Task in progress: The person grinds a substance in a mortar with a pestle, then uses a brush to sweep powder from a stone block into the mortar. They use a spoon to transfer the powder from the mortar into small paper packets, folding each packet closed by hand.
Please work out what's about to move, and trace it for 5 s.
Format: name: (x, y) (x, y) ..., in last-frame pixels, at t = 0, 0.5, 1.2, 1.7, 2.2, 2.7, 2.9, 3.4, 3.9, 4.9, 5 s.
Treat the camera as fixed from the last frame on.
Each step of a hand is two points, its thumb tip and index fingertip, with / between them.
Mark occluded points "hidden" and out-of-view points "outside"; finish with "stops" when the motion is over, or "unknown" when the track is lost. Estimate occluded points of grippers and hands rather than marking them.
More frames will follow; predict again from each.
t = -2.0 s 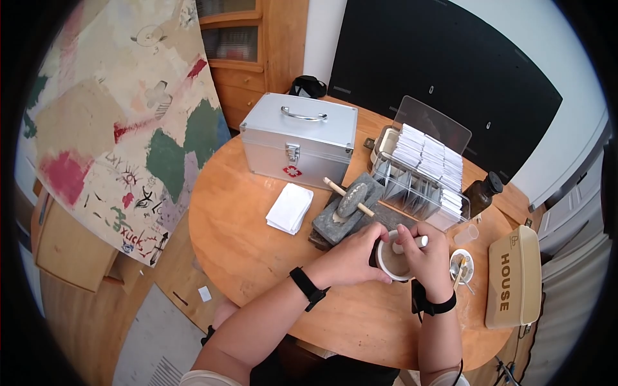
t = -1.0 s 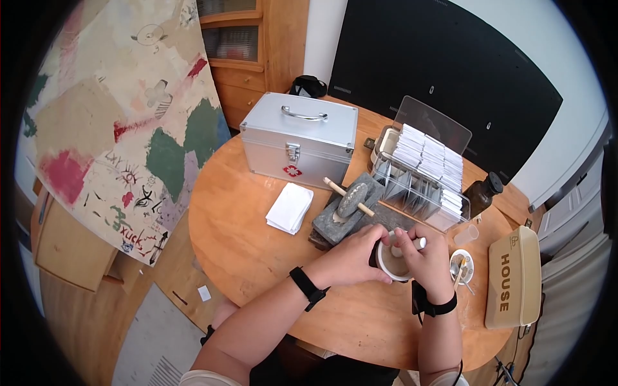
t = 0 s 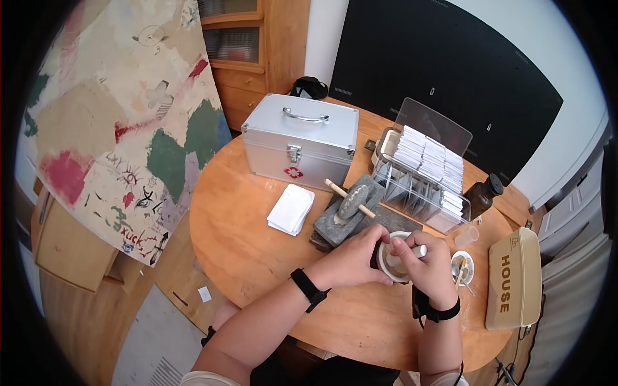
right hand: (392, 242)/(399, 252) (402, 234)/(410, 246) (402, 232)/(408, 244) (395, 236)/(401, 244) stops

